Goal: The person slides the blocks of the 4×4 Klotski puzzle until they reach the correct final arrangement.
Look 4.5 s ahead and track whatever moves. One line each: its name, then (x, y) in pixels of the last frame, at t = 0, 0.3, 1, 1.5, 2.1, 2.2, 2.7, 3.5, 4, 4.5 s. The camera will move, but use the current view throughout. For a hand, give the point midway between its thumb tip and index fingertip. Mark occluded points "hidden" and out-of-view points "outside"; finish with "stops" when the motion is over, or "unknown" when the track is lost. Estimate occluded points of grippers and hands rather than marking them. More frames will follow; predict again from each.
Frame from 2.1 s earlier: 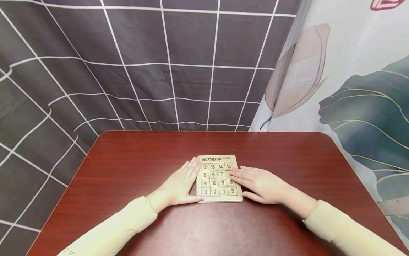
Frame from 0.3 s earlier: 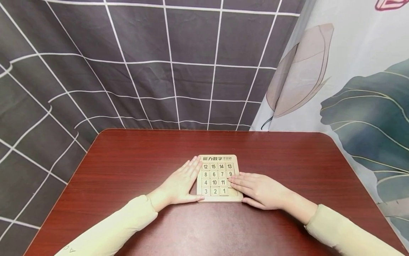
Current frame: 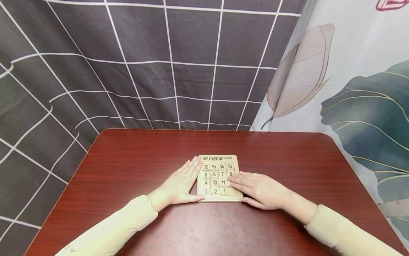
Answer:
wooden number tile 1: (224, 191) (225, 191) (233, 191) hidden hidden hidden hidden hidden hidden hidden
wooden number tile 2: (215, 191) (215, 191) (215, 191) (216, 191) (224, 191) (224, 191) hidden hidden hidden hidden
wooden number tile 3: (206, 191) (206, 191) (206, 191) (206, 191) (206, 191) (206, 191) (206, 191) (216, 192) hidden hidden
right hand: (238, 192) (233, 201) (242, 203) (225, 204) (232, 203) (232, 203) (219, 200) (226, 201) (221, 197) (217, 199)

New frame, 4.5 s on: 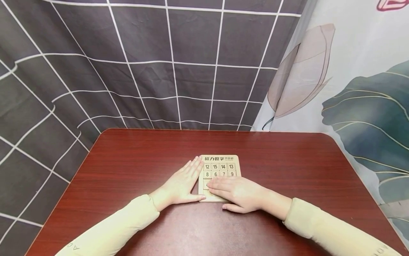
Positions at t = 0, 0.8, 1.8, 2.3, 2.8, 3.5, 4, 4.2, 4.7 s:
wooden number tile 8: (207, 174) (207, 174) (208, 183) stops
right hand: (218, 198) (218, 192) (217, 193) (215, 178) (215, 179) (217, 184) (222, 175) (219, 175) (215, 176)

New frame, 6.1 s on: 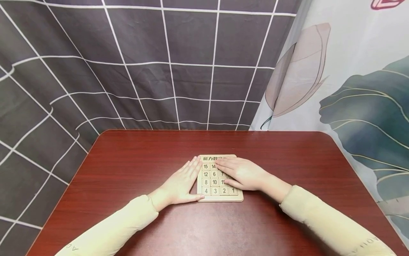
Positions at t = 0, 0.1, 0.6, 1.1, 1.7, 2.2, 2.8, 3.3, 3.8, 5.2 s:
wooden number tile 9: hidden hidden (230, 174) (230, 174) (230, 174) (230, 172) (229, 165) stops
wooden number tile 5: hidden hidden (232, 182) (232, 182) (232, 182) (232, 182) (232, 182) (232, 181) (230, 173) (231, 173)
wooden number tile 1: (233, 191) (233, 191) (233, 191) (233, 191) (233, 191) (233, 191) (233, 191) (233, 191) (233, 191) (232, 182)
right hand: (223, 174) (226, 174) (235, 175) (229, 175) (238, 182) (236, 179) (235, 173) (239, 188) (237, 181) (237, 191)

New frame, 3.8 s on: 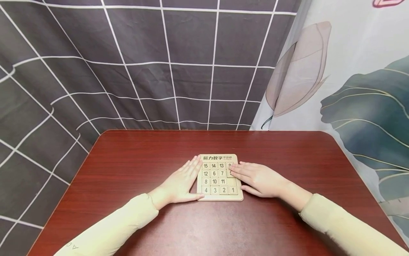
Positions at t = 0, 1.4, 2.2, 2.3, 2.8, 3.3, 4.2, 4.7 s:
wooden number tile 1: (233, 190) (232, 182) (232, 182) (232, 182) hidden hidden hidden hidden
wooden number tile 2: (224, 190) (224, 190) (232, 190) (233, 190) hidden hidden hidden hidden
wooden number tile 4: (206, 190) (206, 190) (206, 190) (206, 190) (206, 190) (206, 190) (208, 191) (216, 191)
right hand: (237, 181) (238, 191) (241, 201) (243, 200) (230, 202) (231, 201) (218, 201) (228, 201)

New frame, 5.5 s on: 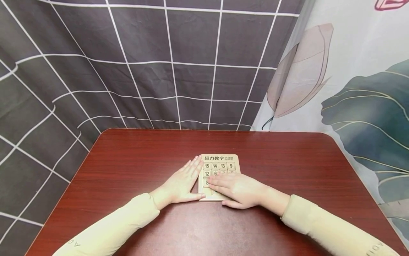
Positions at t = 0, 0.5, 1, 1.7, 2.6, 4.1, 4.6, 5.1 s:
wooden number tile 14: (215, 166) (215, 166) (215, 166) (215, 166) hidden (207, 166) stops
right hand: (218, 195) (218, 200) (216, 183) (216, 191) (215, 179) (214, 175) (230, 174) (224, 174)

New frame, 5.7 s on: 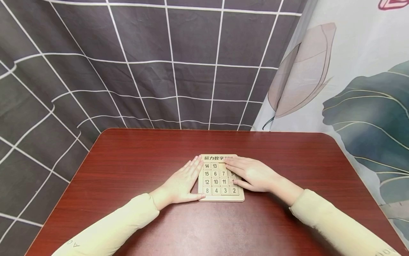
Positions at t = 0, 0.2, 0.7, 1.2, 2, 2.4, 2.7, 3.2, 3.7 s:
right hand: (232, 174) (237, 175) (232, 175) (236, 178) (238, 174) (239, 185) (240, 189) (239, 182) (242, 199)

